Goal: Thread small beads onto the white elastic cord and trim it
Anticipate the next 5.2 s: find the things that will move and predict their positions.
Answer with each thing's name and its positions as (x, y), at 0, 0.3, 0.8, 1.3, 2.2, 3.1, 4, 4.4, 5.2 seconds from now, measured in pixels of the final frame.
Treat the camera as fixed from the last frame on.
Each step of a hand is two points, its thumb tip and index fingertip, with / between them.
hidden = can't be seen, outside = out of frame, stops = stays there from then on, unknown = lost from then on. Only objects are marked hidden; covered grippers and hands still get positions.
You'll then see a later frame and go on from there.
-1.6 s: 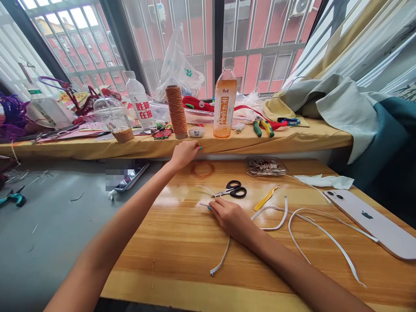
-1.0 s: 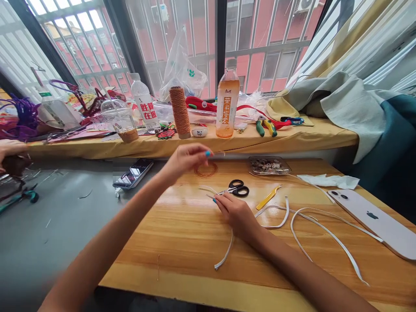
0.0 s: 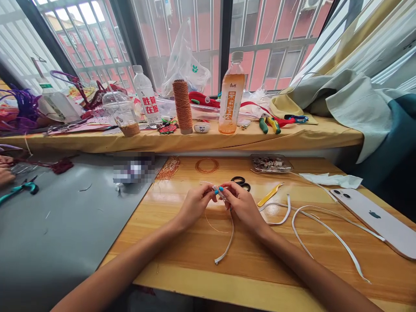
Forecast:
long white flat cord: (225, 199) (226, 200) (224, 196) (216, 205) (220, 195) (221, 195) (216, 203) (221, 200) (214, 204)
thin copper wire: (207, 217) (205, 219) (198, 221) (214, 193) hidden hidden hidden hidden hidden
left hand: (215, 192)/(219, 194) (217, 193)/(219, 197) (216, 197)/(223, 199) (210, 197)/(211, 198) (214, 198)/(215, 198) (214, 196)/(216, 200) (210, 197)/(214, 199) (217, 202)/(218, 202) (216, 201)/(215, 207)
right hand: (222, 188)/(219, 190) (223, 187)/(221, 190) (224, 187)/(223, 190) (219, 201)/(215, 208) (221, 190)/(219, 197) (223, 191)/(220, 195) (220, 201)/(216, 205) (222, 191)/(219, 196) (219, 204)/(215, 207)

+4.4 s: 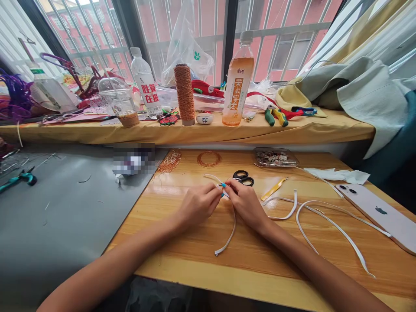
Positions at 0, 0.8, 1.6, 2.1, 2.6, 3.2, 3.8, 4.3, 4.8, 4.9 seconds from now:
long white flat cord: (225, 193) (217, 197) (219, 193) (226, 180) (224, 196) (221, 177) (223, 194) (222, 189) stops
left hand: (220, 195)/(222, 196) (219, 195)/(218, 201) (213, 188)/(217, 195) (210, 176)/(212, 183) (211, 191)/(217, 193) (214, 178)/(213, 185) (213, 193)/(220, 194) (218, 190)/(218, 199) (217, 187)/(219, 190) (217, 187)/(219, 191)
right hand: (226, 185)/(222, 190) (223, 198)/(218, 200) (222, 187)/(220, 188) (215, 194)/(212, 197) (226, 187)/(223, 188) (217, 195)/(211, 195) (222, 186)/(220, 192) (222, 187)/(222, 189) (222, 190)/(216, 191) (221, 189)/(216, 190)

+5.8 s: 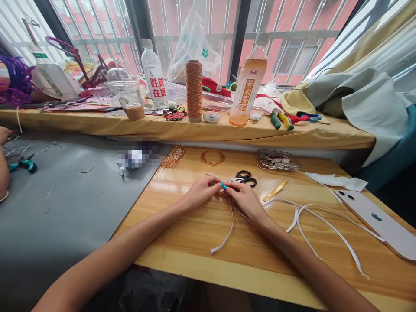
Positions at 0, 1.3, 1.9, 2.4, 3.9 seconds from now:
long white flat cord: (234, 205) (230, 198) (229, 196) (225, 186) (223, 188)

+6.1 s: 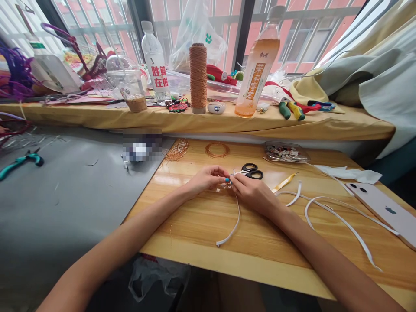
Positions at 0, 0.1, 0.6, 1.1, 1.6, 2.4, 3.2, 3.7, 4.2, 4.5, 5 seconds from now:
long white flat cord: (230, 182) (231, 182) (231, 184) (230, 184) (239, 193) (249, 191) (233, 190) (230, 182) (231, 181) (231, 182) (235, 177)
short white flat cord: (239, 211) (239, 211) (239, 211) (239, 211) (239, 211) (223, 215) (216, 206) stops
left hand: (230, 180)/(228, 178) (230, 181)/(228, 178) (229, 182)/(230, 178) (226, 178)/(231, 177) (232, 188)/(238, 172) (230, 183)/(233, 179) (228, 172)/(229, 173) (228, 174)/(232, 172) (231, 176)/(233, 173) (234, 178)/(234, 176) (233, 179)/(235, 179)
right hand: (232, 186)/(230, 185) (233, 186)/(231, 186) (231, 185)/(233, 185) (232, 182)/(234, 182) (244, 172)/(235, 175) (259, 164)/(255, 167) (230, 183)/(227, 192) (232, 184)/(231, 196) (234, 184)/(230, 192) (235, 184)/(228, 186) (238, 181)/(233, 185)

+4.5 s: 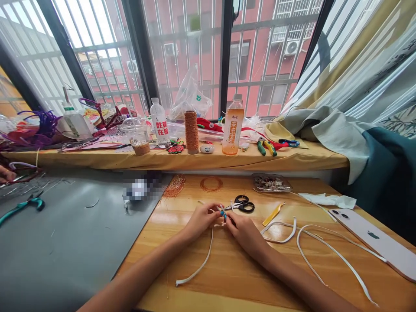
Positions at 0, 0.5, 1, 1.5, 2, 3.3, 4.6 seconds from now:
long white flat cord: (224, 217) (226, 211) (224, 214) (230, 224) stops

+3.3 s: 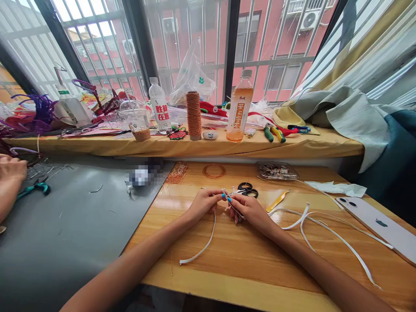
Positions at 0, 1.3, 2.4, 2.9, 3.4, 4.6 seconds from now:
long white flat cord: (233, 206) (233, 207) (268, 215) (265, 225) (259, 221) (224, 186)
thin copper wire: hidden hidden (222, 197) (259, 178) (251, 151) (219, 187)
left hand: (225, 195)/(229, 196) (224, 193)/(228, 194) (220, 194)/(221, 197) (248, 190)/(255, 188) (232, 154)/(232, 153) (224, 189)/(226, 188)
right hand: (229, 199)/(230, 209) (228, 200)/(227, 208) (225, 204)/(225, 213) (283, 174)/(276, 176) (270, 170)/(261, 173) (228, 185)/(224, 189)

